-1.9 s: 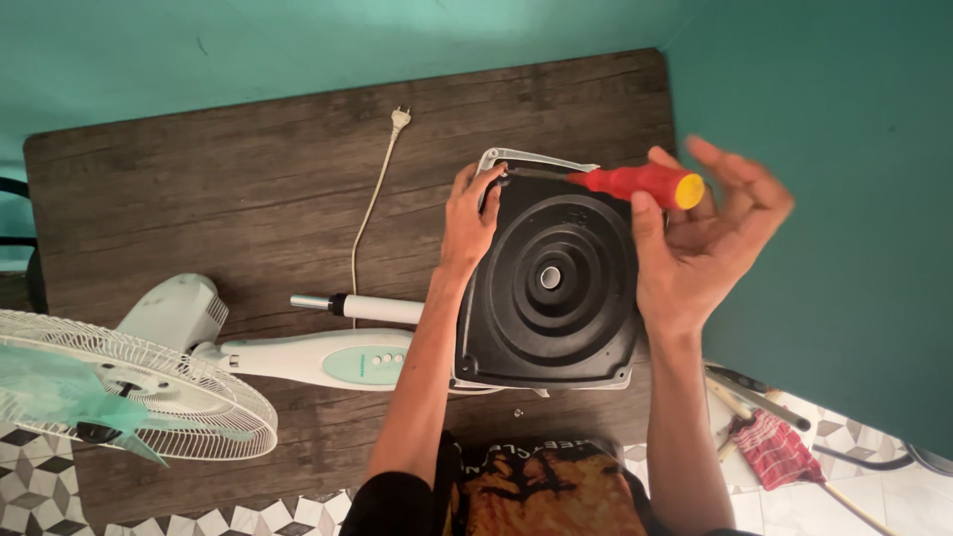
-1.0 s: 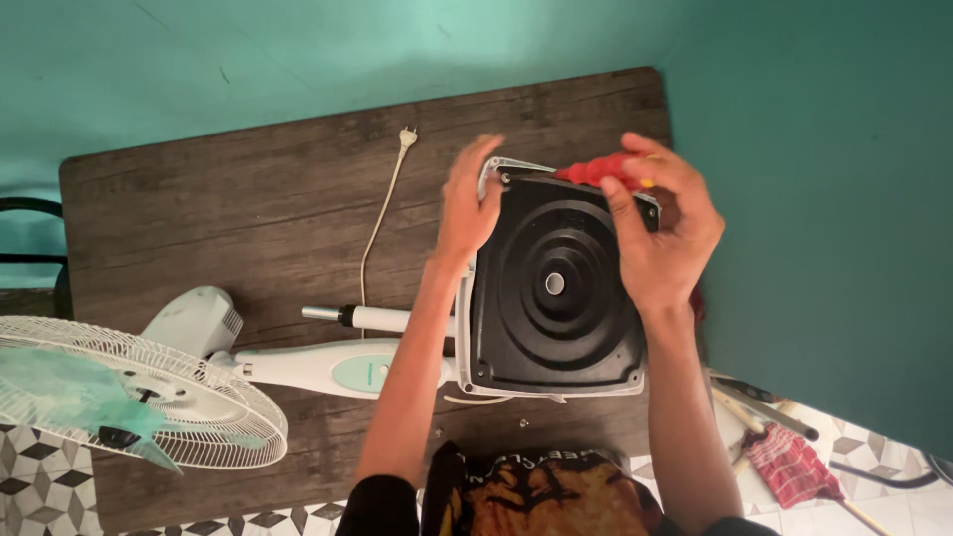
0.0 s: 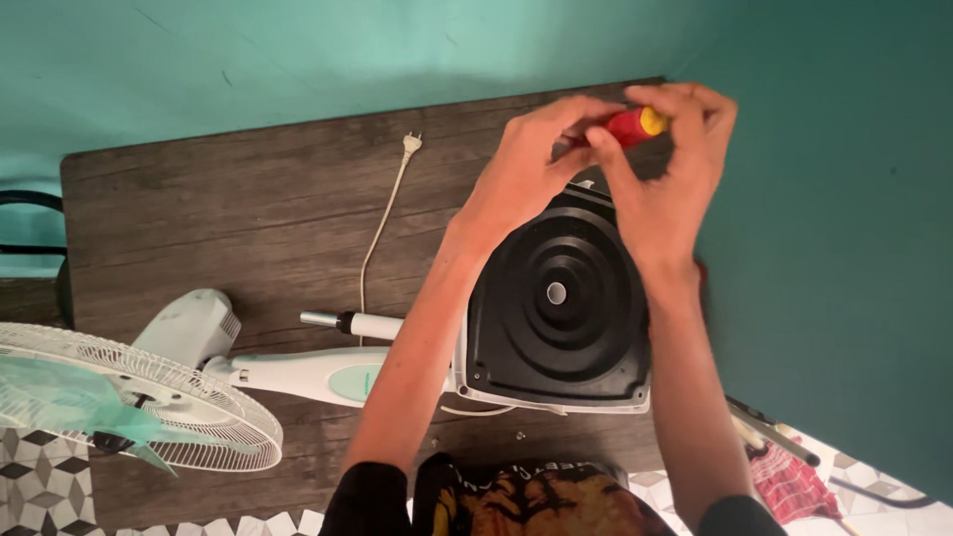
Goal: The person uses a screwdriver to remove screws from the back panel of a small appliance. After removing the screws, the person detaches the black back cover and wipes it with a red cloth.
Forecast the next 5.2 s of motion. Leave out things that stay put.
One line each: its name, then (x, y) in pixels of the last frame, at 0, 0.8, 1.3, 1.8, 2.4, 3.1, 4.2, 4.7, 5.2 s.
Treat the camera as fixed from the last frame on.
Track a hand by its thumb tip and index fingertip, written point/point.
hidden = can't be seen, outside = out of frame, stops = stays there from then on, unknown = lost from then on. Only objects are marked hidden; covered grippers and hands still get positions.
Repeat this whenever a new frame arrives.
red screwdriver with yellow cap: (614, 131) (589, 123) (604, 128) (621, 157) (617, 165) (610, 170) (614, 163) (622, 167) (613, 168)
left hand: (608, 147)/(618, 107) (582, 167)/(581, 102) (497, 194)/(478, 194) (502, 199)/(493, 164) (498, 203)/(497, 180) stops
right hand: (598, 129)/(635, 88) (582, 123)/(643, 64) (625, 121)/(656, 87) (659, 165)/(676, 131) (648, 168)/(683, 140) (638, 172)/(683, 143) (645, 171)/(701, 124) (646, 171)/(689, 141) (630, 168)/(684, 151)

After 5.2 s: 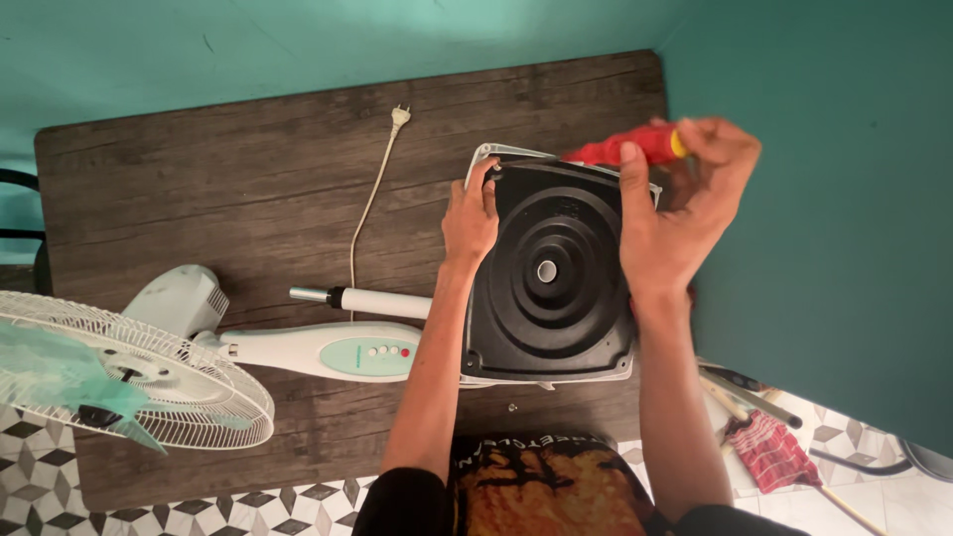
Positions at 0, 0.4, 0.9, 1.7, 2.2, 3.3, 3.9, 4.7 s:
red screwdriver with yellow cap: (608, 152) (603, 152) (599, 150) (653, 169) (712, 199) (739, 269) (733, 272) (729, 273)
left hand: (491, 184)/(491, 161) (491, 185)/(491, 161) (492, 183)/(492, 159) (509, 164)/(502, 152) (511, 168)/(509, 156) (511, 157)/(497, 141) (503, 168)/(503, 151) (507, 168)/(507, 158)
right hand: (625, 152)/(682, 134) (616, 149)/(694, 122) (613, 148)/(687, 144) (682, 175)/(772, 182) (750, 203)/(827, 219) (781, 284)/(854, 306) (775, 290)/(842, 309) (765, 287)/(830, 308)

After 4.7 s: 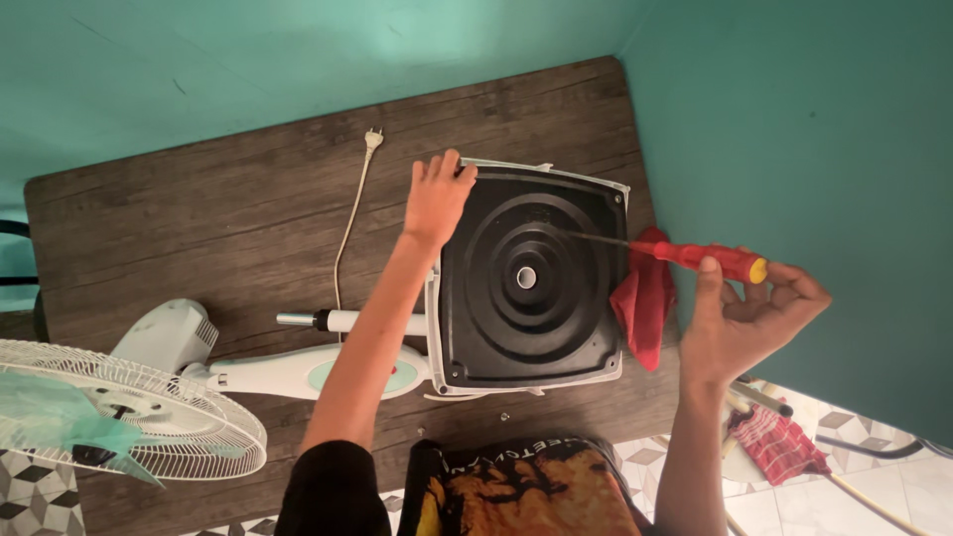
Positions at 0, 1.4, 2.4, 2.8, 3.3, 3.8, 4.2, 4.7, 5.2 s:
red screwdriver with yellow cap: (677, 255) (673, 257) (669, 260) (666, 258) (664, 260) stops
left hand: (471, 181)/(470, 171) (475, 188)/(452, 173) (461, 190)/(462, 179) (461, 193)/(459, 184) (472, 192)/(459, 181) (451, 190)/(459, 181) (444, 198)/(446, 199) (472, 187)/(458, 175) (459, 184)/(461, 180)
right hand: (711, 263)/(772, 276) (705, 264)/(764, 277) (696, 263)/(760, 276) (692, 262)/(752, 275) (688, 268)/(746, 279) (686, 270)/(746, 280) (688, 269)/(747, 278) (688, 266)/(746, 273) (681, 269)/(740, 270)

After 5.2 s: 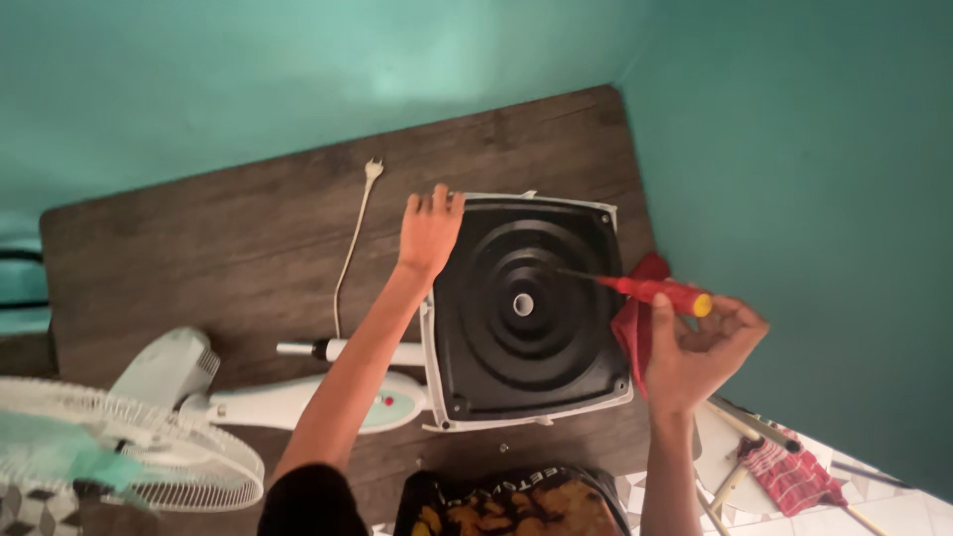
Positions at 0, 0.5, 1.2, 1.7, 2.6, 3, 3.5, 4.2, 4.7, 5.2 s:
red screwdriver with yellow cap: (639, 289) (637, 277) (640, 274) (637, 289) (630, 295) (628, 303) (677, 329) outside outside outside
black square fan base with white rim: (523, 304) (525, 313) (527, 319) (527, 317) (541, 314) stops
small metal screw: hidden hidden hidden hidden hidden hidden (506, 288) hidden hidden (507, 465)
left hand: (448, 207)/(450, 203) (458, 214)/(449, 216) (458, 231)/(458, 219) (466, 231)/(445, 220) (466, 232)/(454, 227) (469, 238)/(453, 234) (501, 292)/(500, 280) (511, 463)/(516, 457) (496, 468)/(504, 455) (492, 465)/(504, 440)
right hand: (663, 297)/(721, 299) (655, 288)/(710, 284) (662, 286)/(717, 284) (655, 298)/(709, 299) (648, 303)/(704, 306) (648, 313)/(705, 308) (689, 344)/(752, 348) outside outside outside

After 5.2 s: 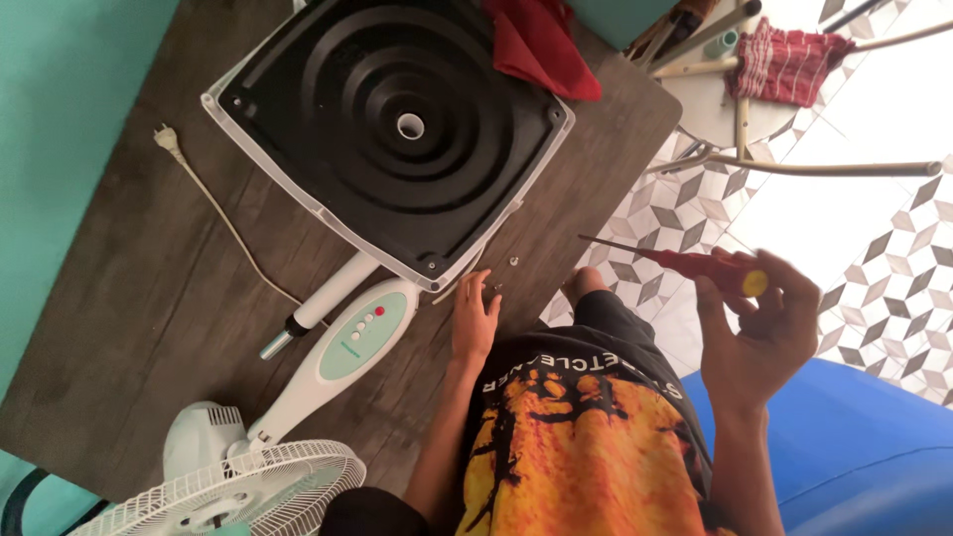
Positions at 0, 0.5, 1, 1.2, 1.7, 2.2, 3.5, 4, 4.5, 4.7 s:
red screwdriver with yellow cap: (685, 264) (605, 153) outside outside outside outside (663, 41) (742, 113) (657, 148) (632, 205)
black square fan base with white rim: (410, 127) (410, 127) (410, 127) (410, 127) (417, 166) (412, 147) (381, 124) (407, 122) stops
left hand: (499, 296)/(488, 270) (474, 305)/(469, 292) (350, 111)/(339, 95) (305, 38)/(248, 15) (293, 137)/(272, 163) (303, 136)/(280, 166) (383, 196)/(394, 222) (502, 154)/(503, 160) (373, 211)/(369, 222) (408, 225)/(404, 230)
right hand: (700, 282)/(758, 263) (621, 165)/(650, 123) outside outside outside outside (713, 33)/(776, 6) (782, 120)/(841, 106) (696, 159)/(743, 146) (672, 219)/(721, 205)

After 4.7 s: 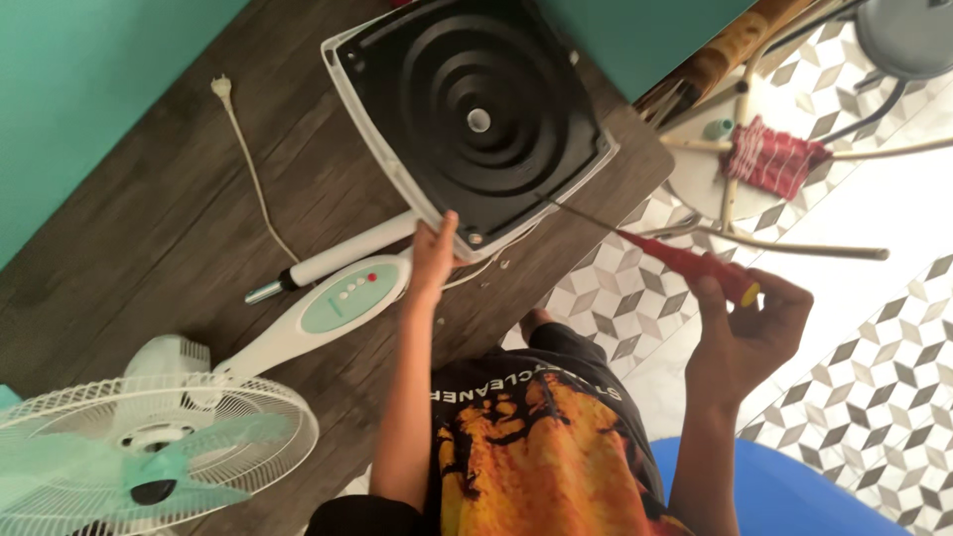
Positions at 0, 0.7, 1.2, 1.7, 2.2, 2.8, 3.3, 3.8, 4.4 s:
red screwdriver with yellow cap: (670, 258) (581, 336) (577, 331) (573, 332) (586, 335) (568, 339) (550, 325) (547, 297) (537, 240)
left hand: (451, 215)/(445, 218) (469, 244)/(468, 243) (469, 245)/(469, 246) (469, 244)/(470, 245) (469, 244)/(470, 243) (469, 244)/(461, 240) (474, 247)/(464, 243) (524, 311)/(547, 265) (543, 263)/(544, 227)
right hand: (704, 281)/(753, 281) (608, 367)/(650, 376) (598, 356)/(639, 359) (585, 361)/(626, 354) (616, 356)/(653, 374) (584, 357)/(618, 366) (555, 355)/(593, 357) (563, 326)/(564, 283) (536, 252)/(567, 185)

